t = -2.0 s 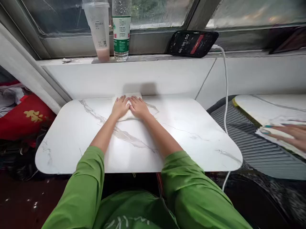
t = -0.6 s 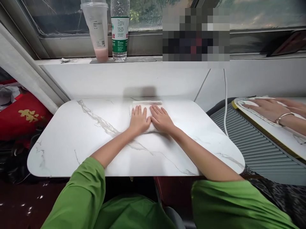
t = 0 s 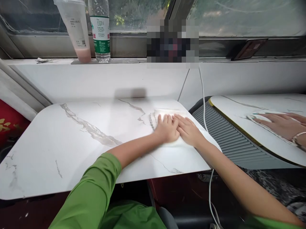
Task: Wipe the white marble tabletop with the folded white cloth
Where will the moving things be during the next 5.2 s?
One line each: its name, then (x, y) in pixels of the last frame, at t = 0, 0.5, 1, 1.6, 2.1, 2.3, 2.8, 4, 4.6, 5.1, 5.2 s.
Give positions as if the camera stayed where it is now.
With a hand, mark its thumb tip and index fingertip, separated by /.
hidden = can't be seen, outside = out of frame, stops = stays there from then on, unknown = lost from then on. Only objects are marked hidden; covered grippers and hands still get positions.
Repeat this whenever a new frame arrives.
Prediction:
folded white cloth: (171, 128) (164, 107) (174, 151) (134, 110) (130, 131) (120, 164) (107, 120) (80, 125) (81, 119) (34, 178) (33, 168)
left hand: (177, 130)/(175, 120) (170, 107)/(167, 100) (182, 158)/(178, 140) (137, 107)/(138, 102) (132, 132)/(131, 121) (124, 174)/(126, 153) (106, 119)/(104, 110) (75, 125)/(77, 118) (76, 116)/(77, 110) (22, 182)/(28, 162) (25, 165)/(32, 150)
right hand: (177, 126)/(170, 117) (172, 106)/(168, 100) (181, 159)/(177, 139) (140, 102)/(137, 103) (134, 127)/(130, 119) (125, 165)/(119, 145) (107, 122)/(105, 113) (77, 128)/(78, 118) (78, 119)/(78, 111) (21, 191)/(24, 165) (23, 175)/(27, 153)

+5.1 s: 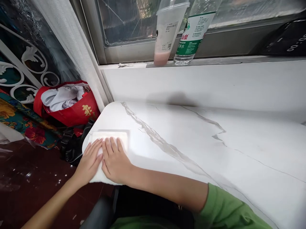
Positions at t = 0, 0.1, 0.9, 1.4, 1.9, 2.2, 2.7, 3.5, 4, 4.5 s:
folded white cloth: (108, 156) (105, 147) (131, 123) (155, 141) (159, 115) (194, 172) (202, 122) (225, 158) (267, 172) (234, 119)
left hand: (101, 155)/(104, 141) (101, 143)/(104, 133) (128, 121)/(130, 114) (154, 143)/(155, 130) (160, 113)/(159, 107) (202, 183)/(198, 157) (206, 126)/(206, 115) (244, 170)/(241, 150) (285, 181)/(283, 162) (246, 124)/(242, 112)
right hand: (101, 162)/(102, 143) (101, 150)/(103, 134) (130, 125)/(130, 116) (156, 146)/(153, 132) (162, 116)/(160, 108) (201, 181)/(194, 156) (208, 121)/(202, 113) (244, 165)/(236, 147) (288, 181)/(280, 155) (248, 122)/(240, 112)

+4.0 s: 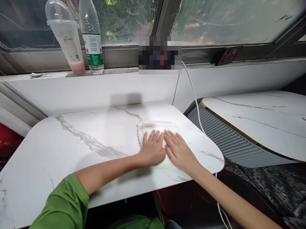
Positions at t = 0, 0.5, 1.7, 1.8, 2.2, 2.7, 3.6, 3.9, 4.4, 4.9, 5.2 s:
folded white cloth: (159, 144) (143, 113) (166, 114) (165, 111) (163, 112) (167, 153) (130, 116) (132, 145) (115, 143) (104, 121) (108, 137)
left hand: (164, 147)/(163, 134) (147, 115)/(144, 108) (173, 116)/(172, 110) (170, 112)/(170, 106) (170, 114)/(168, 108) (175, 167)/(175, 150) (135, 122)/(134, 115) (138, 157)/(136, 145) (117, 148)/(119, 137) (103, 122)/(105, 114) (108, 141)/(109, 129)
right hand: (166, 145)/(161, 131) (148, 113)/(145, 108) (173, 113)/(168, 108) (170, 109)/(166, 104) (170, 110)/(164, 106) (176, 158)/(169, 140) (136, 116)/(132, 110) (138, 147)/(133, 134) (120, 145)/(118, 133) (108, 120)/(107, 112) (110, 138)/(110, 127)

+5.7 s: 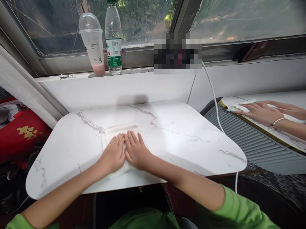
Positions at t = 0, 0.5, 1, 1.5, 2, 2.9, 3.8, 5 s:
folded white cloth: (122, 150) (109, 118) (82, 158) (66, 142) (83, 120) (112, 140) (118, 128) (135, 117)
left hand: (123, 149)/(126, 136) (106, 114)/(107, 110) (78, 157)/(82, 144) (61, 141)/(64, 134) (80, 117)/(82, 113) (111, 133)/(113, 125) (118, 123)/(119, 118) (136, 114)/(137, 110)
right hand: (125, 148)/(124, 134) (109, 117)/(109, 109) (78, 163)/(80, 145) (61, 145)/(64, 133) (81, 119)/(82, 113) (113, 137)/(112, 128) (120, 126)/(118, 118) (138, 115)/(136, 109)

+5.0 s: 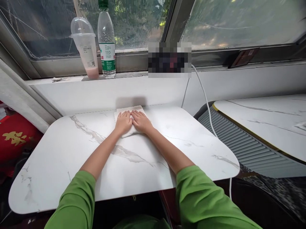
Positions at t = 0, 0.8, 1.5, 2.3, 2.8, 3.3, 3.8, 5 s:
folded white cloth: (130, 121) (158, 132) (164, 137) (184, 121) (180, 121) (173, 159) (148, 115) (119, 120)
left hand: (131, 118)/(132, 114) (163, 135)/(160, 126) (170, 136)/(165, 125) (190, 122)/(187, 113) (185, 122)/(182, 114) (181, 165)/(178, 148) (149, 115)/(151, 109) (120, 120)/(121, 115)
right hand: (133, 119)/(131, 113) (164, 134)/(158, 124) (171, 135)/(163, 125) (190, 119)/(183, 112) (187, 121)/(181, 113) (183, 160)/(176, 145) (152, 114)/(149, 108) (124, 120)/(121, 114)

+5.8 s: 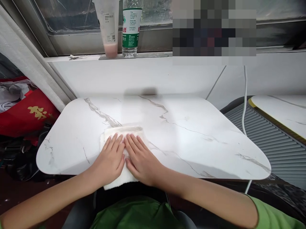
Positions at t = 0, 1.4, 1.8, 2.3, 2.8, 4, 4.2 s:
folded white cloth: (123, 156) (81, 155) (82, 113) (96, 123) (121, 138) (155, 137) (153, 115)
left hand: (123, 154)/(127, 141) (78, 158)/(86, 140) (79, 109)/(83, 105) (97, 122)/(98, 114) (124, 139)/(126, 126) (159, 139)/(158, 127) (153, 114)/(154, 108)
right hand: (126, 158)/(123, 140) (77, 166)/(74, 142) (78, 115)/(76, 104) (97, 126)/(91, 115) (122, 145)/(115, 128) (158, 143)/(151, 125) (155, 116)/(150, 106)

